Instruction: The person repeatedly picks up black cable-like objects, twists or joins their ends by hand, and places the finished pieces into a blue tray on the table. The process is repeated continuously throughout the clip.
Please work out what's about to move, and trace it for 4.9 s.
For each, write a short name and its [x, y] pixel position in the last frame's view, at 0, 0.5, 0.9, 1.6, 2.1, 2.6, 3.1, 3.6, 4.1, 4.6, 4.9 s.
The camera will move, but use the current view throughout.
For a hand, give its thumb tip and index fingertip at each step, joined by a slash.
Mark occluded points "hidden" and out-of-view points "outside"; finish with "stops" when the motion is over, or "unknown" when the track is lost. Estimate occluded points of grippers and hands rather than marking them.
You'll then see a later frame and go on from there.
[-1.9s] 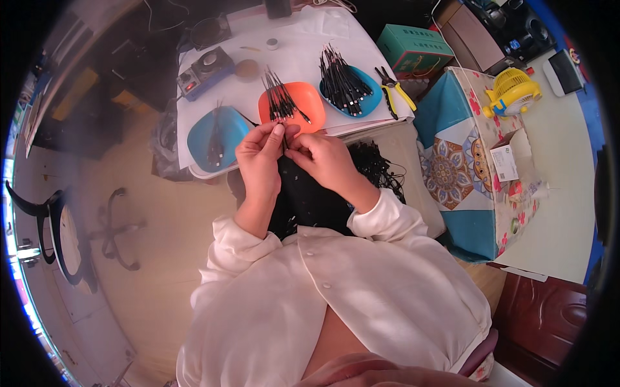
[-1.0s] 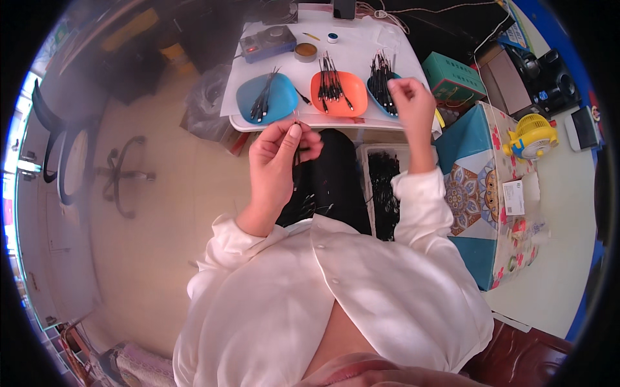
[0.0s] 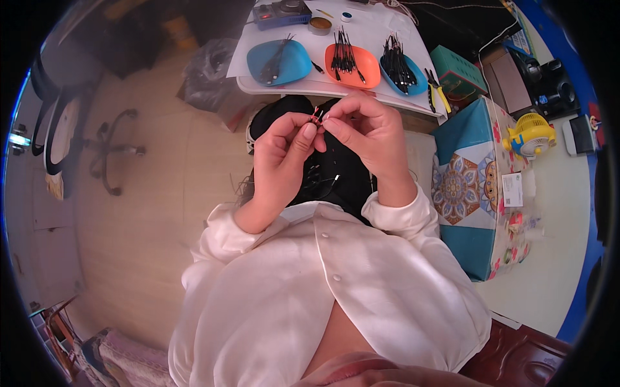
black cable bundle with stripped ends: [316, 120] [319, 139] [319, 141] [318, 143] [315, 147] [231, 165] [234, 200] [238, 134] [286, 161] [293, 139] [283, 140]
left hand: [311, 125]/[321, 128] [310, 140]/[321, 148] [311, 143]/[324, 144] [312, 147]/[323, 139] [310, 153]/[322, 153] [219, 145]/[230, 141] [222, 181]/[232, 181] [234, 142]/[247, 144] [280, 161]/[292, 162] [288, 145]/[301, 142] [282, 150]/[294, 142]
right hand: [330, 124]/[330, 118] [329, 131]/[319, 122] [331, 128]/[324, 124] [330, 131]/[322, 131] [320, 136]/[318, 139] [267, 151]/[265, 152] [279, 180]/[285, 176] [315, 203]/[311, 193] [304, 133]/[302, 127] [305, 138]/[304, 133] [300, 142]/[299, 137]

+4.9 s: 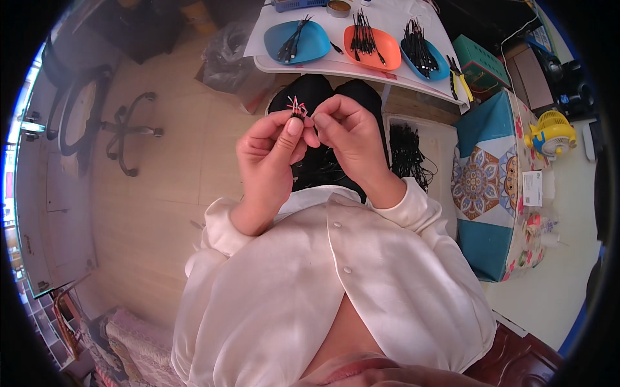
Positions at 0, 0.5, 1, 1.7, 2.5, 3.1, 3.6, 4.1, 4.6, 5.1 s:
black cable bundle with stripped ends: [297, 114] [306, 117] [320, 130] [331, 145] [327, 145] [319, 147] [323, 151] [329, 158] [330, 160] [332, 163]
left hand: [295, 123]/[308, 115] [303, 125]/[314, 117] [310, 136]/[324, 141] [322, 149]/[334, 149] [325, 147]/[335, 148] [322, 144]/[329, 147] [319, 154]/[322, 161] [324, 161]/[327, 168] [324, 163]/[328, 170] [327, 166]/[330, 173]
right hand: [315, 117]/[314, 112] [322, 117]/[323, 113] [332, 116]/[329, 115] [334, 129]/[328, 135] [329, 134]/[331, 137] [325, 133]/[344, 140] [348, 153]/[339, 127] [351, 153]/[347, 142] [348, 165]/[343, 147] [349, 165]/[349, 155]

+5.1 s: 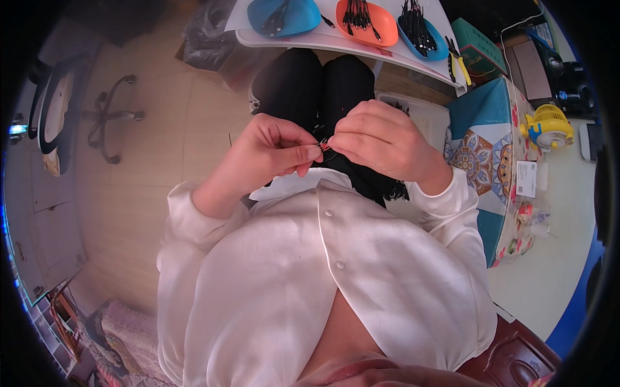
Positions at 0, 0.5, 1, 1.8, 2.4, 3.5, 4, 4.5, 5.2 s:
black cable bundle with stripped ends: [322, 147] [322, 138] [322, 141] [327, 143] [318, 152] [324, 167] [318, 153] [333, 163] [333, 156]
left hand: [316, 149]/[320, 157] [315, 145]/[321, 136] [316, 150]/[318, 145] [320, 152]/[322, 145] [312, 151]/[317, 154] [318, 168]/[326, 166] [310, 148]/[321, 149] [326, 163]/[334, 160] [323, 156]/[331, 155]
right hand: [340, 149]/[342, 138] [336, 141]/[334, 133] [339, 140]/[339, 130] [338, 152]/[340, 139] [333, 152]/[336, 144] [339, 169]/[341, 162] [345, 160]/[346, 144] [346, 166]/[341, 166] [341, 154]/[342, 153]

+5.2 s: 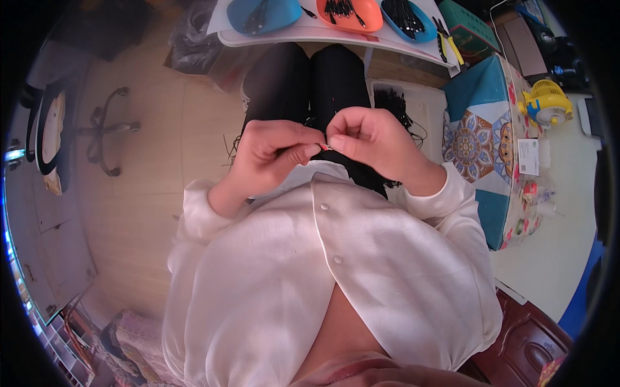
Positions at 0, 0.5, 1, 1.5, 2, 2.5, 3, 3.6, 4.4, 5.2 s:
black cable bundle with stripped ends: [323, 147] [316, 152] [315, 134] [288, 8] outside hidden hidden [208, 11] [205, 17] outside
left hand: [313, 148]/[321, 146] [306, 145]/[318, 146] [310, 136]/[318, 133] outside outside outside outside outside outside outside
right hand: [331, 144]/[332, 144] [333, 150]/[335, 139] [338, 144]/[332, 123] [366, 50]/[369, 33] [325, 98]/[325, 93] [327, 99]/[328, 93] [328, 101]/[329, 93] [329, 97]/[330, 91] stops

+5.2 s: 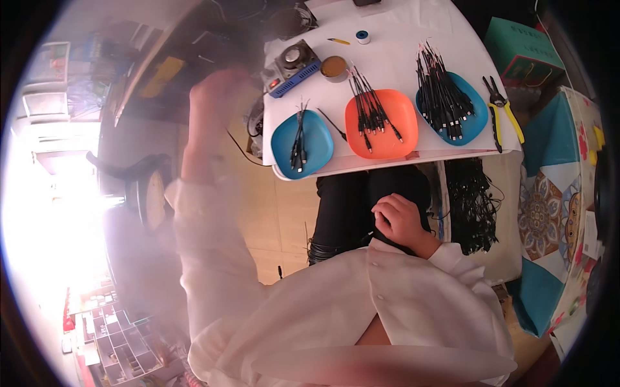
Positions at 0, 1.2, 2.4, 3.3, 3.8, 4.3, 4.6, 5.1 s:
black cable bundle with stripped ends: hidden hidden [308, 118] [370, 167] [355, 165] [329, 224] [324, 264] [322, 282]
short black cable: hidden hidden hidden hidden hidden [370, 208] [359, 260] [348, 275]
left hand: [245, 83]/[242, 74] [314, 212]/[320, 202] [306, 121]/[301, 122] [362, 159]/[367, 157] [348, 170]/[354, 169] [320, 231]/[327, 232] [318, 266]/[325, 266] [315, 282]/[325, 282]
right hand: [380, 214]/[380, 211] [468, 195]/[470, 198] [389, 112]/[400, 111] [372, 189]/[376, 187] [442, 77]/[446, 73] [350, 221]/[350, 206] [329, 264]/[333, 256] [330, 282]/[329, 269]

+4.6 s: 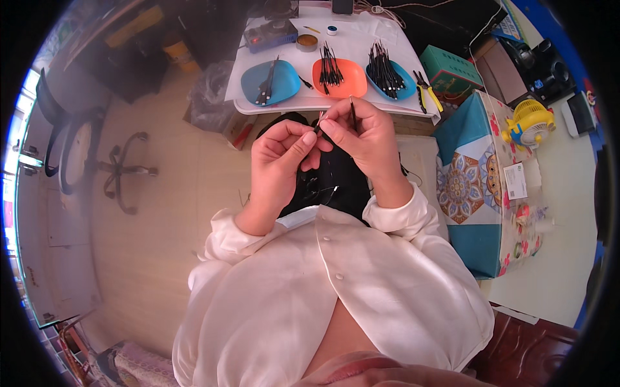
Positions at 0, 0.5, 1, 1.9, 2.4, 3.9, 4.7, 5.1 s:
black cable bundle with stripped ends: [316, 130] [311, 150] [313, 151] [298, 140] [301, 144] [225, 222] [250, 173] [275, 167]
short black cable: [354, 116] [346, 128] [339, 126] hidden hidden hidden hidden hidden
left hand: [309, 132]/[315, 134] [303, 153]/[314, 152] [308, 158]/[317, 149] [296, 143]/[302, 131] [300, 149]/[308, 143] [206, 195]/[215, 191] [249, 176]/[258, 171] [271, 173]/[275, 165]
right hand: [323, 125]/[325, 121] [325, 141]/[321, 133] [326, 136]/[320, 135] [305, 150]/[316, 113] [311, 146]/[309, 139] [271, 182]/[273, 178] [288, 163]/[286, 156] [286, 165]/[288, 162]

